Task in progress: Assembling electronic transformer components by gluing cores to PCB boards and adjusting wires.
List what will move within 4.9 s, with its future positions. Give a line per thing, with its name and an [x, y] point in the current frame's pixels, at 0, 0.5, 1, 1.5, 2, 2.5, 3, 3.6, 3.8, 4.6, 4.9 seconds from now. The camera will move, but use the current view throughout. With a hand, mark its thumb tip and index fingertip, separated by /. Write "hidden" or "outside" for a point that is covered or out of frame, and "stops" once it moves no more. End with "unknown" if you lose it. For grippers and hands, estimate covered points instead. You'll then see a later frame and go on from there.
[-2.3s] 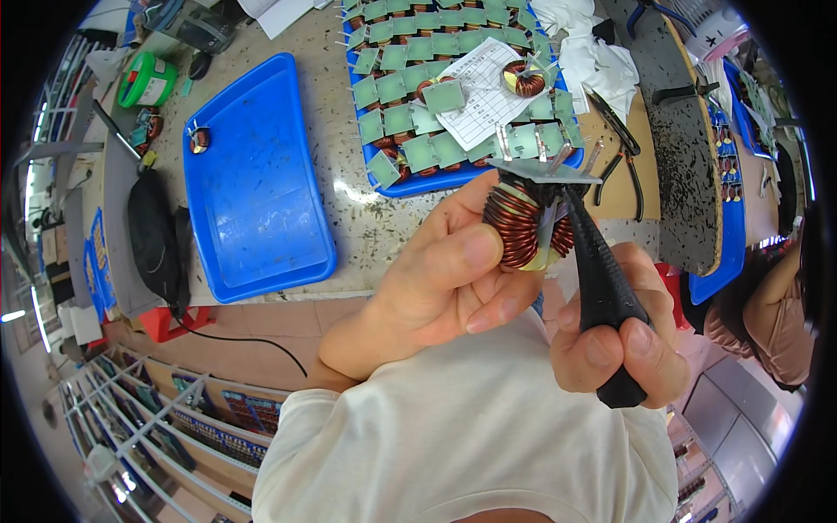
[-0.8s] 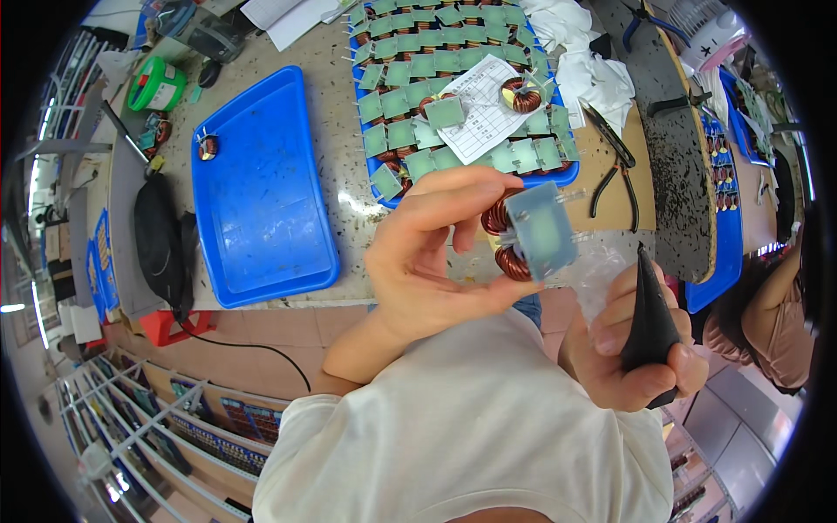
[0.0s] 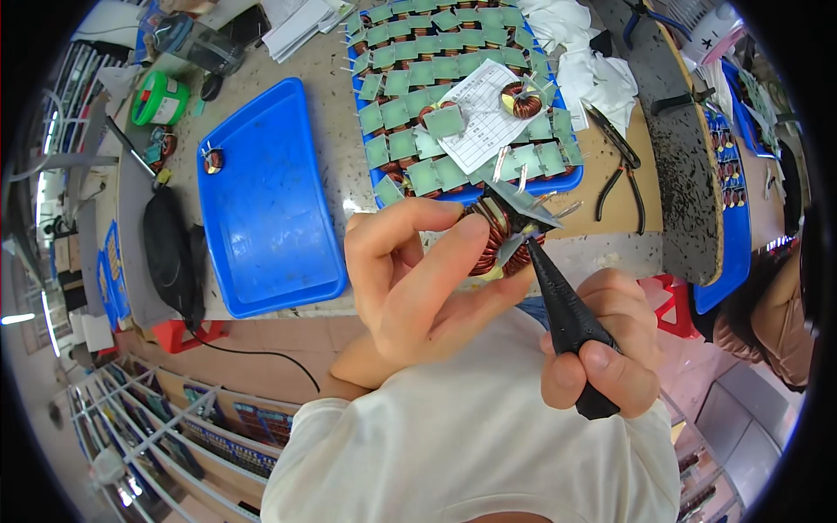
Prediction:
black cone-shaped glue bag: [572, 327] [574, 321] [545, 348] [546, 343] [613, 306] [622, 265] [625, 274] [619, 262] [623, 259] [577, 220] [520, 172]
copper coil with green board: [504, 231] [501, 230] [488, 234] [488, 231] [371, 144] [221, 183] [239, 177] [246, 175] [232, 159] [228, 151] [228, 151]
left hand: [515, 254]/[475, 222] [515, 251]/[477, 226] [521, 249]/[476, 225] [517, 241]/[473, 216] [349, 166]/[351, 139] [237, 181]/[212, 178] [247, 184]/[252, 162] [253, 183]/[237, 167] [239, 171]/[227, 151] [274, 158]/[256, 139] [477, 298]/[484, 281]
right hand: [539, 367]/[598, 350] [542, 363]/[600, 342] [511, 382]/[564, 377] [514, 374]/[562, 363] [622, 323]/[653, 302] [627, 262]/[637, 274] [634, 262]/[642, 278] [631, 258]/[633, 264] [631, 259]/[632, 262] [572, 224]/[591, 216] [523, 164]/[533, 158]

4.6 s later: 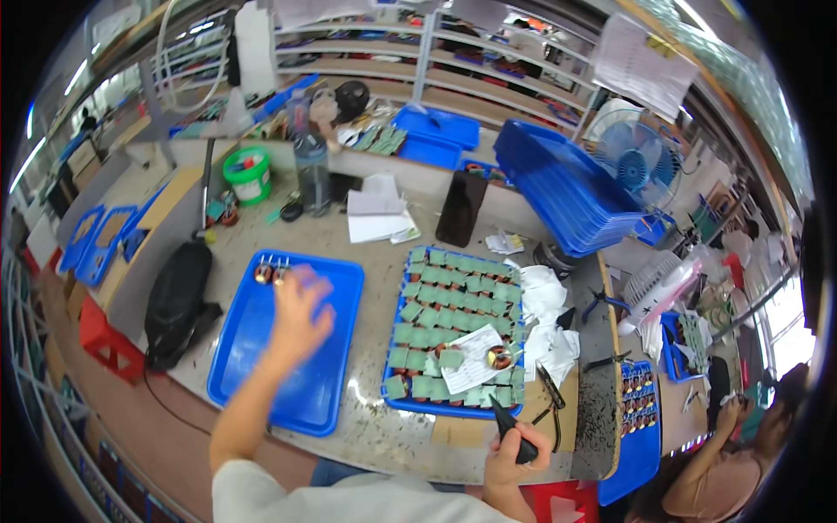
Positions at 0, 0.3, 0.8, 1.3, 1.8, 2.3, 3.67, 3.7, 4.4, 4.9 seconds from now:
black cone-shaped glue bag: [511, 429] [483, 398] [508, 391] [529, 388] [530, 387] [531, 388] [538, 379] stops
white printed paper slip: [472, 360] [472, 360] [472, 360] [472, 360] [472, 360] [472, 360] [472, 360] [472, 360] [466, 357] [462, 242]
left hand: [324, 315]/[322, 294] [419, 475]/[429, 464] [411, 474]/[429, 469] [412, 476]/[430, 465] [411, 476]/[430, 467] [413, 477]/[430, 467] [473, 366]/[484, 343] [474, 366]/[483, 342] [467, 341]/[463, 332] [445, 217]/[441, 212]
right hand: [508, 430]/[520, 427] [487, 393]/[493, 391] [536, 390]/[518, 384] [554, 385]/[540, 377] [557, 385]/[542, 375] [556, 385]/[540, 375] [559, 377]/[550, 358] [560, 378]/[552, 359] stops

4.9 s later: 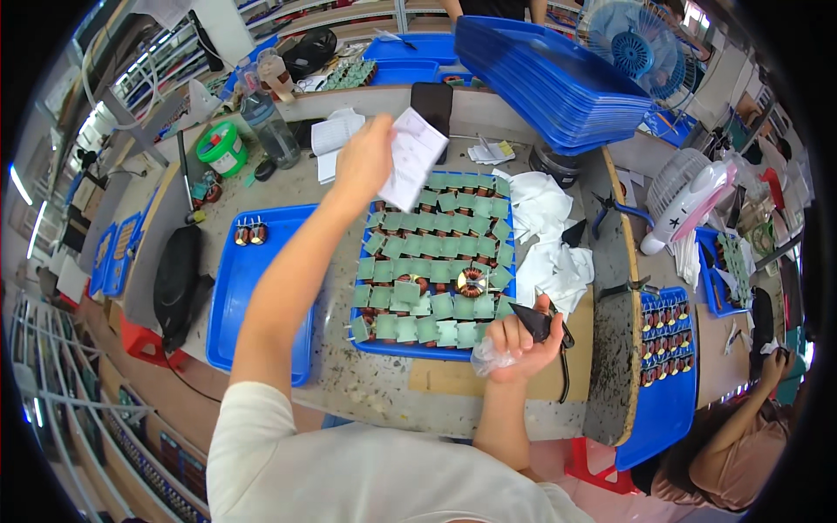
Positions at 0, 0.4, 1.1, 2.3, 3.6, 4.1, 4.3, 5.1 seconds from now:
black cone-shaped glue bag: [531, 320] [525, 321] [522, 323] [502, 311] [546, 294] [540, 286] [541, 284] [542, 279]
white printed paper slip: [409, 158] [433, 153] [422, 158] stops
black smartphone: [432, 111] [432, 111] [402, 78] [425, 122] stops
left hand: [393, 136]/[388, 131] [429, 130]/[424, 121] [389, 82]/[385, 78] [378, 104]/[362, 91] [396, 461]/[405, 460] [334, 439]/[345, 446] [331, 473]/[343, 481] unknown
right hand: [563, 316]/[548, 296] [554, 316]/[539, 296] [549, 318]/[535, 297] [528, 310]/[515, 287] [571, 302]/[560, 283] [562, 290]/[548, 267] [562, 288]/[551, 267] [567, 287]/[556, 266]

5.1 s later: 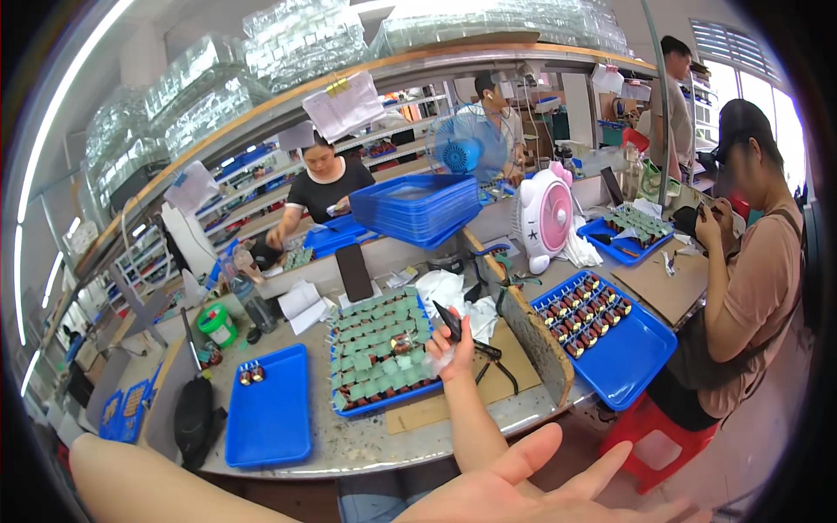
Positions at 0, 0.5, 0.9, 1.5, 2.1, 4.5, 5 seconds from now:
black cone-shaped glue bag: [450, 322] [449, 321] [450, 320] [454, 322] [451, 323] [441, 340] [435, 342]
left hand: [573, 429]/[668, 428] [501, 425]/[575, 414] [465, 418]/[510, 386] [246, 438]/[247, 436] [258, 415]/[251, 413] unknown
right hand: [471, 318]/[454, 309] [469, 317]/[450, 303] [476, 315]/[453, 305] [471, 312]/[445, 304] [464, 317]/[438, 308] [463, 331]/[438, 319] [457, 334]/[434, 324]

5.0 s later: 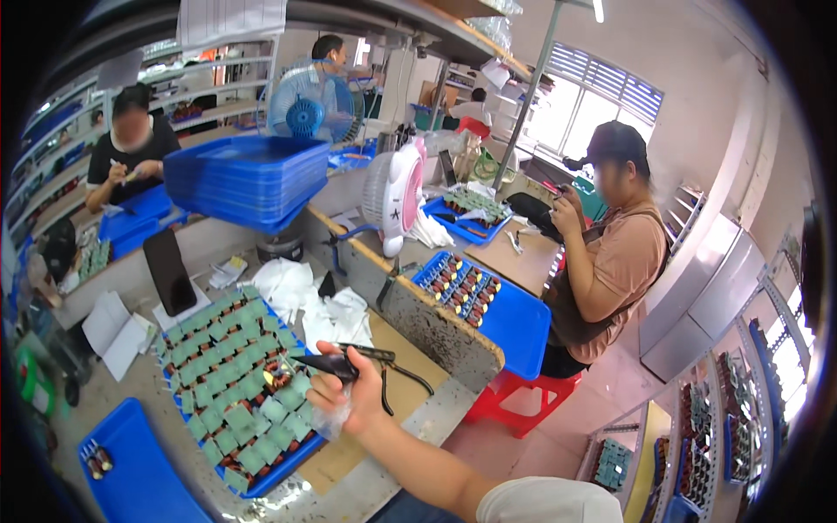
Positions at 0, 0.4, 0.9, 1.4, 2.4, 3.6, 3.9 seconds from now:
black cone-shaped glue bag: [330, 366] [331, 366] [341, 358] [360, 337] [345, 348] stops
copper coil with green board: [279, 373] [279, 373] [279, 373] [277, 374] [274, 376] [355, 439] [357, 437]
right hand: [353, 348]/[322, 343] [353, 350]/[322, 345] [372, 348]/[331, 336] [389, 335]/[359, 314] [368, 340]/[345, 328] stops

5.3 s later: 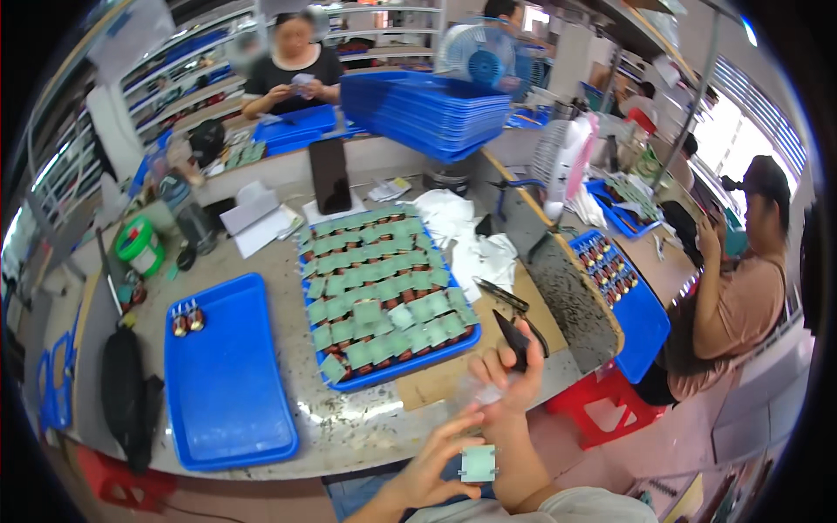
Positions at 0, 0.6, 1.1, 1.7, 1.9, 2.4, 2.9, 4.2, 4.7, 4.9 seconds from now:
black cone-shaped glue bag: [514, 340] [484, 375] [484, 370] [453, 423] [436, 443] [397, 477] [392, 477] [396, 477] [404, 475] [408, 474]
copper coil with green board: [476, 464] [477, 474] [451, 465] [344, 435] [351, 429] [364, 446] [366, 450] [365, 452] stops
left hand: [484, 497]/[485, 441] [481, 503]/[475, 446] [468, 496]/[448, 437] [313, 453]/[353, 415] [363, 457]/[339, 417] [393, 463]/[337, 436] [396, 464]/[338, 441] [393, 469]/[335, 440] [392, 475]/[334, 442] [392, 476]/[334, 442]
right hand: [536, 342]/[524, 321] [515, 381]/[502, 352] [521, 370]/[485, 349] [493, 430]/[453, 401] [469, 474]/[449, 425] [398, 510]/[410, 479] [390, 506]/[404, 483] [397, 500]/[403, 481] [405, 494]/[412, 477] [408, 492]/[415, 475]

